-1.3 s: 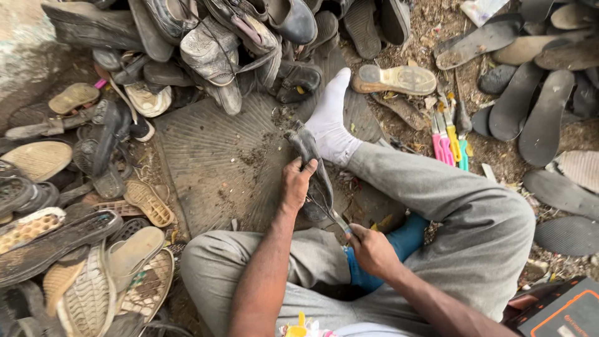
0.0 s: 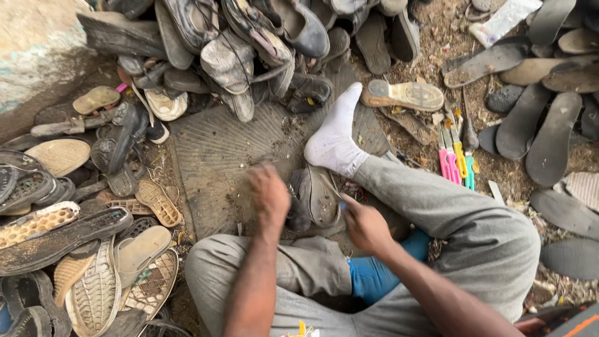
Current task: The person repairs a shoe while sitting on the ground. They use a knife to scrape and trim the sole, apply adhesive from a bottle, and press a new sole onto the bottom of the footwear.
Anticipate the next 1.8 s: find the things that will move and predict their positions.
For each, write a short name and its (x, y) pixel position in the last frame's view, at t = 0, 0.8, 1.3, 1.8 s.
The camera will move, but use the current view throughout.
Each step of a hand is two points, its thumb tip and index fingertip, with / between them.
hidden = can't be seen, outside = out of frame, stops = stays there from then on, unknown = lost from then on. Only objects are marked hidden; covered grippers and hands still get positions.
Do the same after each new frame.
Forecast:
dark shoe upper: (298, 201) (279, 205) (237, 207) hidden
metal knife: (341, 200) (328, 218) (342, 244) hidden
left hand: (272, 181)/(253, 165) (292, 176)/(290, 183) (234, 184)/(231, 187) (377, 155)/(375, 143)
right hand: (344, 211)/(342, 195) (335, 226)/(328, 214) (347, 259)/(340, 245) (364, 213)/(359, 198)

